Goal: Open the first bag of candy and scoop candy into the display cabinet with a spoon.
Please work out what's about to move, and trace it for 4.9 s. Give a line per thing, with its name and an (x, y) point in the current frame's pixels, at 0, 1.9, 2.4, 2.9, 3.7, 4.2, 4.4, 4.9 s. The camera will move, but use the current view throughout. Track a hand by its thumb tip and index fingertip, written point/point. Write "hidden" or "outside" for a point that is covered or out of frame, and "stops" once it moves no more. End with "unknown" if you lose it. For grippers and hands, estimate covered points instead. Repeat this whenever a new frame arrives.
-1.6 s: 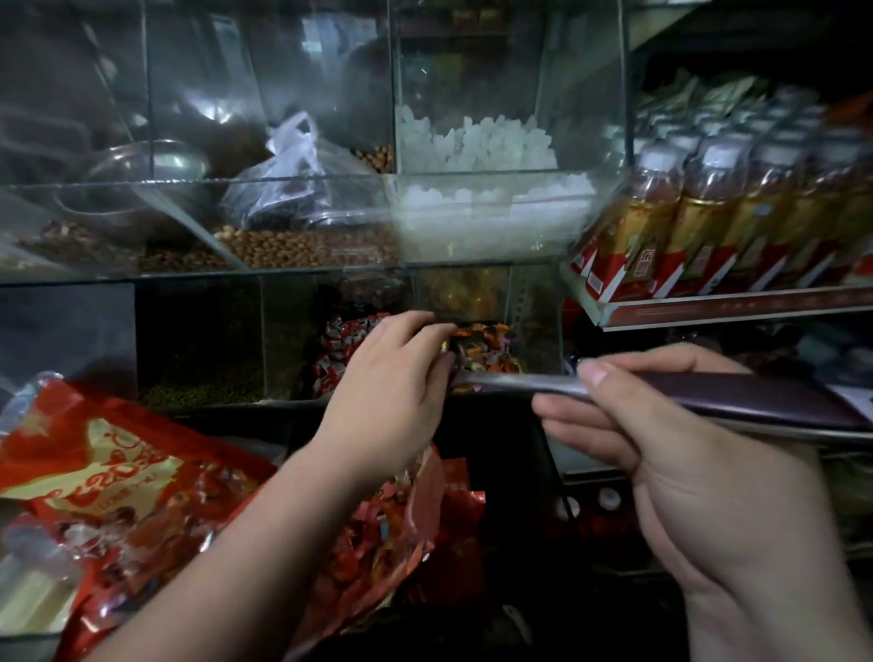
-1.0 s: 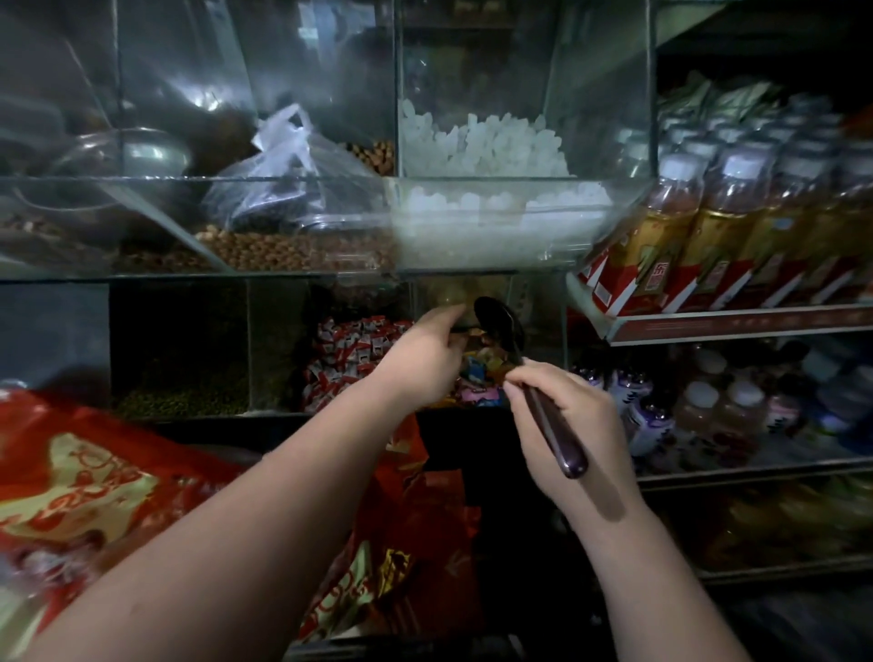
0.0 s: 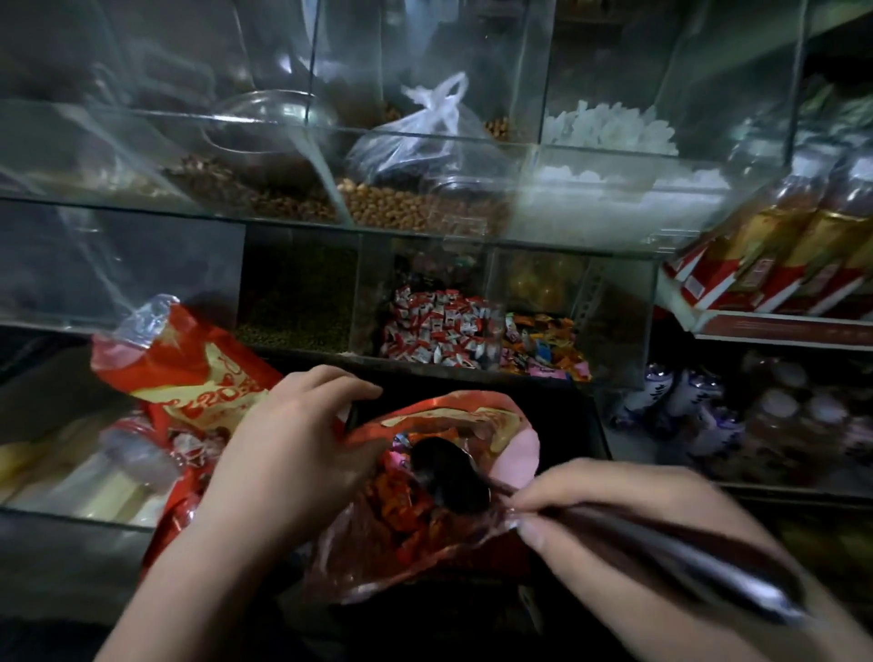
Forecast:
metal ladle with dark handle: (587, 521) (578, 463) (672, 420) (773, 373) hidden hidden hidden (445, 451)
open red candy bag: (423, 491) (423, 487) (423, 487) (423, 487) (423, 487) (423, 487) (423, 487) (429, 465)
left hand: (390, 442)/(383, 396) (441, 468)/(402, 422) unknown
right hand: (491, 569)/(508, 552) (541, 454)/(549, 444) unknown

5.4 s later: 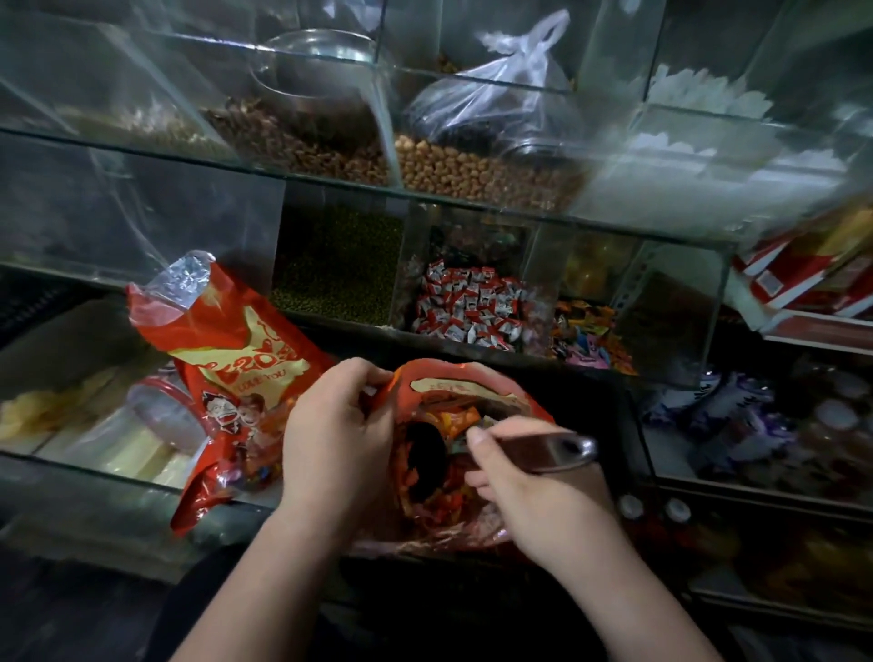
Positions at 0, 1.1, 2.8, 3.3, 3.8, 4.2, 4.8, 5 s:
metal ladle with dark handle: (498, 455) (671, 457) (722, 375) (621, 428) (516, 483) (492, 463) (520, 449) (533, 455)
open red candy bag: (443, 457) (460, 478) (460, 478) (460, 478) (443, 462) (431, 438) (417, 455) (413, 454)
left hand: (395, 383)/(389, 390) (479, 473)/(490, 453) (617, 312)/(625, 271) (510, 381)/(524, 333) (391, 400)/(396, 398) (380, 351)/(382, 335) (391, 451)/(420, 426) (377, 444)/(398, 425)
right hand: (471, 425)/(467, 434) (631, 458)/(635, 442) (695, 348)/(690, 350) unknown

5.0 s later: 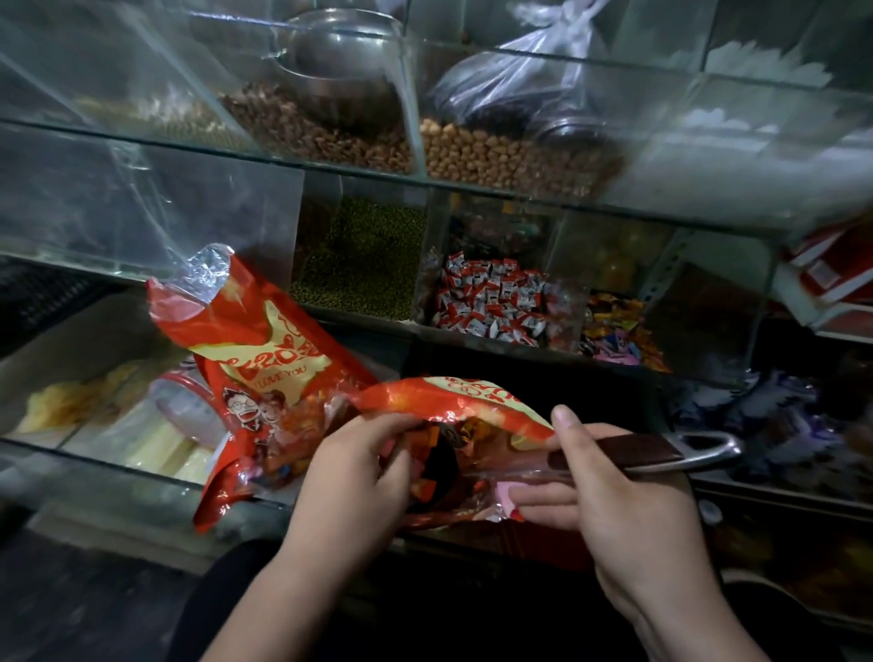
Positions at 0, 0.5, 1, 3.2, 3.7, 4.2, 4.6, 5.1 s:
metal ladle with dark handle: (573, 461) (642, 483) (838, 460) (617, 553) (488, 438) (474, 433) (499, 437) (542, 438)
open red candy bag: (436, 453) (433, 472) (433, 472) (433, 472) (438, 412) (415, 447) (421, 443) (431, 439)
left hand: (402, 444)/(424, 425) (454, 459)/(452, 437) (530, 380)/(534, 346) (363, 483)/(371, 460) (371, 362)/(406, 330) (349, 439)/(360, 360) (350, 440)/(368, 363) (370, 427)/(383, 354)
right hand: (560, 399)/(535, 423) (587, 507)/(580, 479) (845, 493)/(827, 461) (527, 569)/(637, 600) (457, 436)/(456, 458) (445, 410)/(434, 419) (476, 397)/(467, 403) (539, 397)/(519, 416)

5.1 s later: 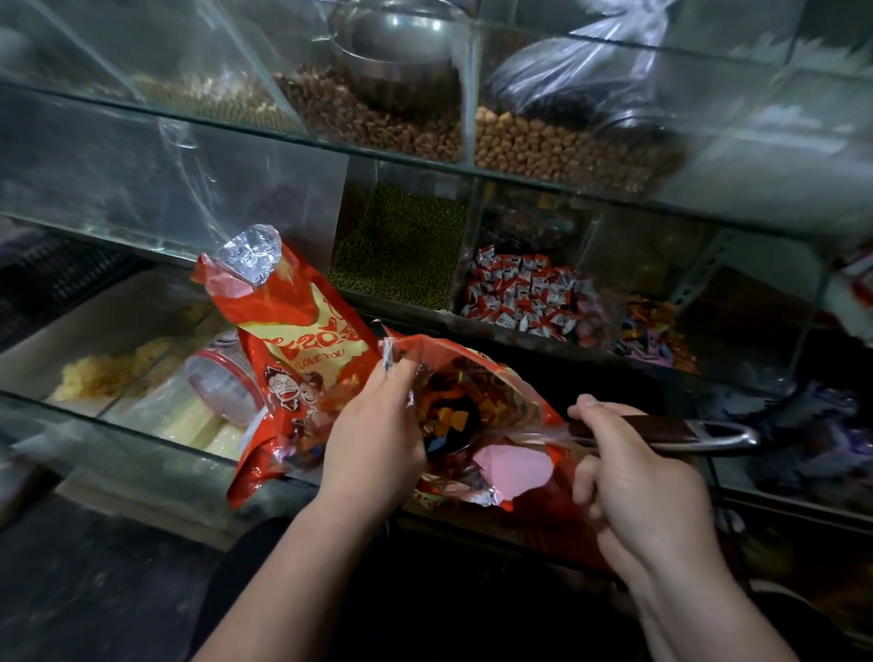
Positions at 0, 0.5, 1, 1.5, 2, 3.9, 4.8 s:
metal ladle with dark handle: (587, 434) (640, 439) (723, 468) outside outside (510, 478) (553, 441)
open red candy bag: (464, 430) (461, 435) (461, 435) (461, 435) (461, 435) (444, 440) (440, 446)
left hand: (408, 414)/(425, 341) (469, 427)/(442, 375) (482, 428)/(460, 406) (567, 337)/(554, 323) (751, 314)/(744, 301) (420, 441)/(418, 404) (446, 475)/(439, 427)
right hand: (584, 393)/(564, 410) (631, 400)/(622, 414) (691, 473)/(675, 458) (856, 464)/outside outside (486, 486)/(474, 477) (532, 395)/(525, 409)

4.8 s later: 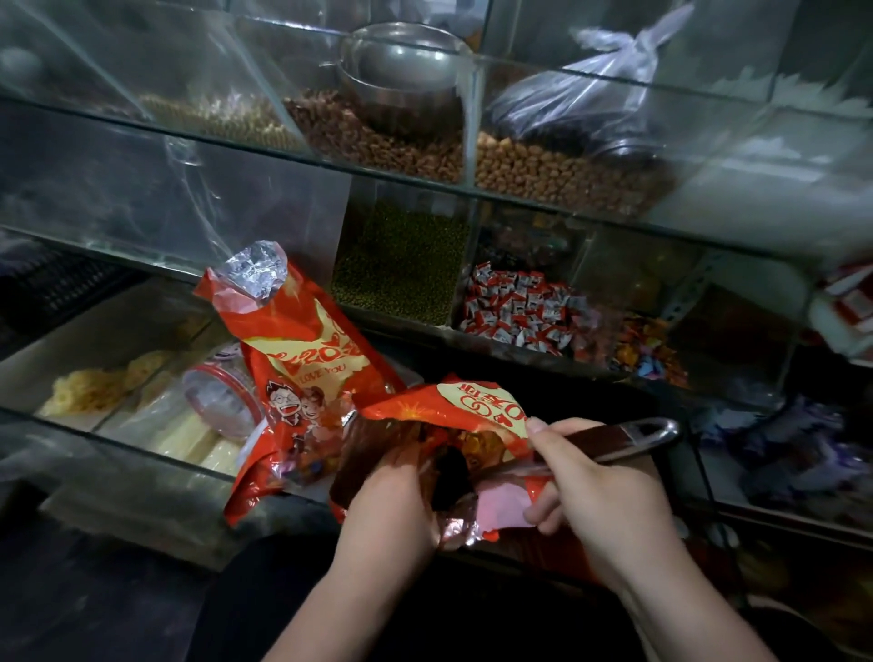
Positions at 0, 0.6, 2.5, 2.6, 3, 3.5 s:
metal ladle with dark handle: (552, 456) (670, 476) hidden hidden hidden (588, 495)
left hand: (446, 490)/(438, 442) (466, 463)/(460, 438) (724, 362)/(705, 292) (732, 369)/(727, 289) (659, 439)/(658, 324) (456, 476)/(456, 448)
right hand: (532, 410)/(525, 424) (636, 424)/(631, 451) unknown

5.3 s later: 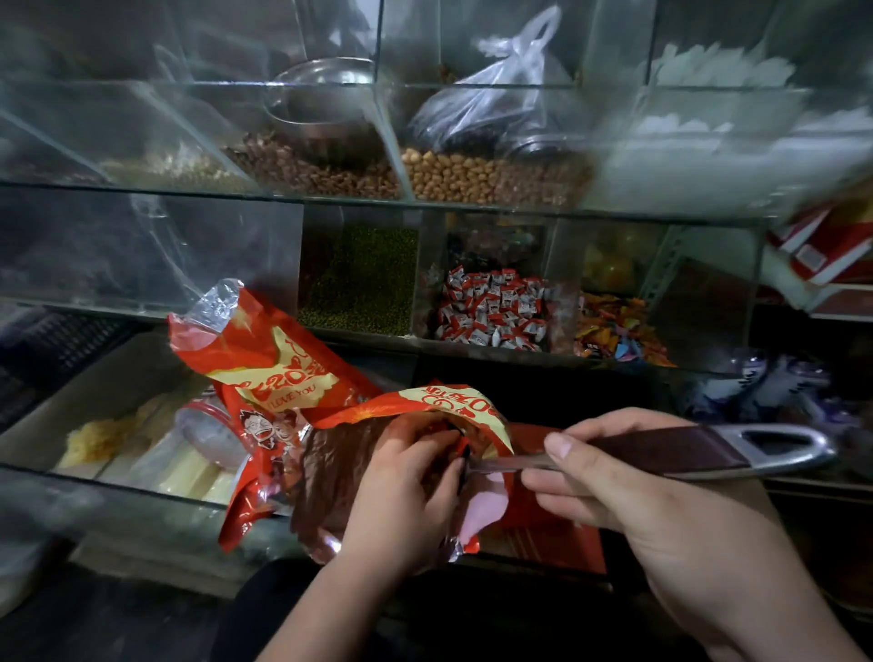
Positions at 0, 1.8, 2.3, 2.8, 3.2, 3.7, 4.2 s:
metal ladle with dark handle: (614, 456) (804, 333) (641, 404) (488, 470) (477, 431) (537, 451) (602, 479)
left hand: (459, 459)/(456, 433) (678, 294)/(698, 247) unknown
right hand: (545, 446)/(542, 441) (756, 308)/(753, 311) unknown

